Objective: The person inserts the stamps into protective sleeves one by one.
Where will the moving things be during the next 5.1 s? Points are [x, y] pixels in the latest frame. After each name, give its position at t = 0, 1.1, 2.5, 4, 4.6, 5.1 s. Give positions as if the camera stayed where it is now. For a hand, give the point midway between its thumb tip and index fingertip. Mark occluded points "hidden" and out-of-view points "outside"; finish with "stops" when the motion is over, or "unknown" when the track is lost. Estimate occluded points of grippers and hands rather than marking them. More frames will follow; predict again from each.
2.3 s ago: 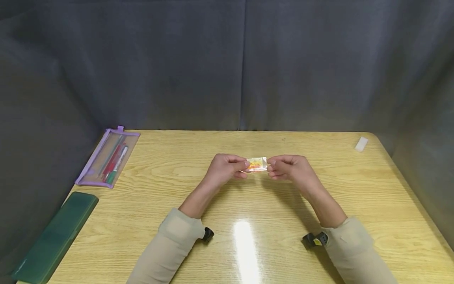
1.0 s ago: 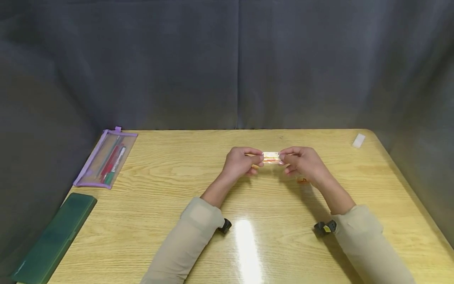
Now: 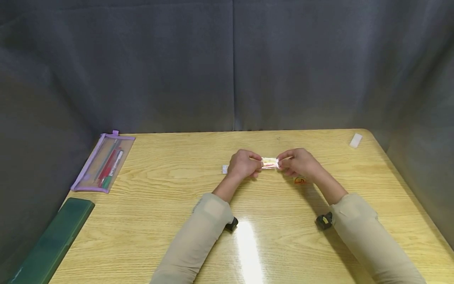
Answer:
yellow-orange stamp: [300, 181] [300, 181] [300, 181] [300, 178] [298, 167] [273, 163]
clear plastic stamp sleeve: hidden hidden hidden [309, 193] [281, 175] [249, 167]
left hand: [261, 162] [275, 159] [301, 195] [297, 193] [276, 175] [246, 166]
right hand: [276, 160] [290, 157] [299, 176] [300, 176] [296, 166] [274, 159]

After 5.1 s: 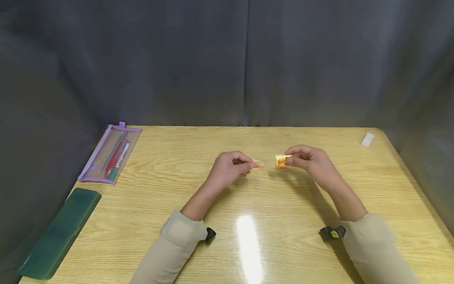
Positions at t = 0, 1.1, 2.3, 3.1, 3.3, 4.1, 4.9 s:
yellow-orange stamp: [282, 161] [273, 153] [273, 154] [270, 154] [269, 154] [265, 159] [262, 160]
clear plastic stamp sleeve: [258, 164] [249, 155] [251, 154] [254, 156] [255, 156] [255, 157] [257, 159]
left hand: [254, 163] [244, 150] [249, 154] [251, 154] [251, 154] [251, 152] [254, 155]
right hand: [283, 157] [275, 147] [274, 151] [272, 151] [271, 151] [268, 156] [266, 155]

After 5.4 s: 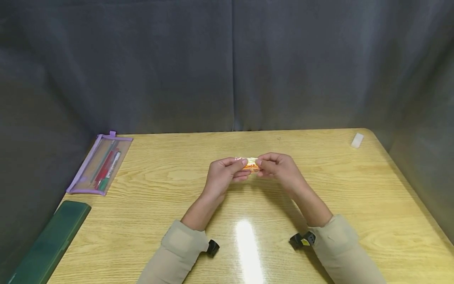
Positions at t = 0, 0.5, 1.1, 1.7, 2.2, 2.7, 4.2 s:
yellow-orange stamp: [252, 164] [252, 164] [252, 164] [251, 163] [251, 163] [254, 168] [286, 162]
clear plastic stamp sleeve: [248, 163] [249, 164] [250, 164] [250, 163] [250, 163] [254, 168] [286, 162]
left hand: [247, 160] [247, 162] [247, 162] [246, 162] [246, 163] [248, 167] [276, 159]
right hand: [255, 160] [256, 161] [257, 160] [257, 160] [257, 160] [256, 162] [290, 159]

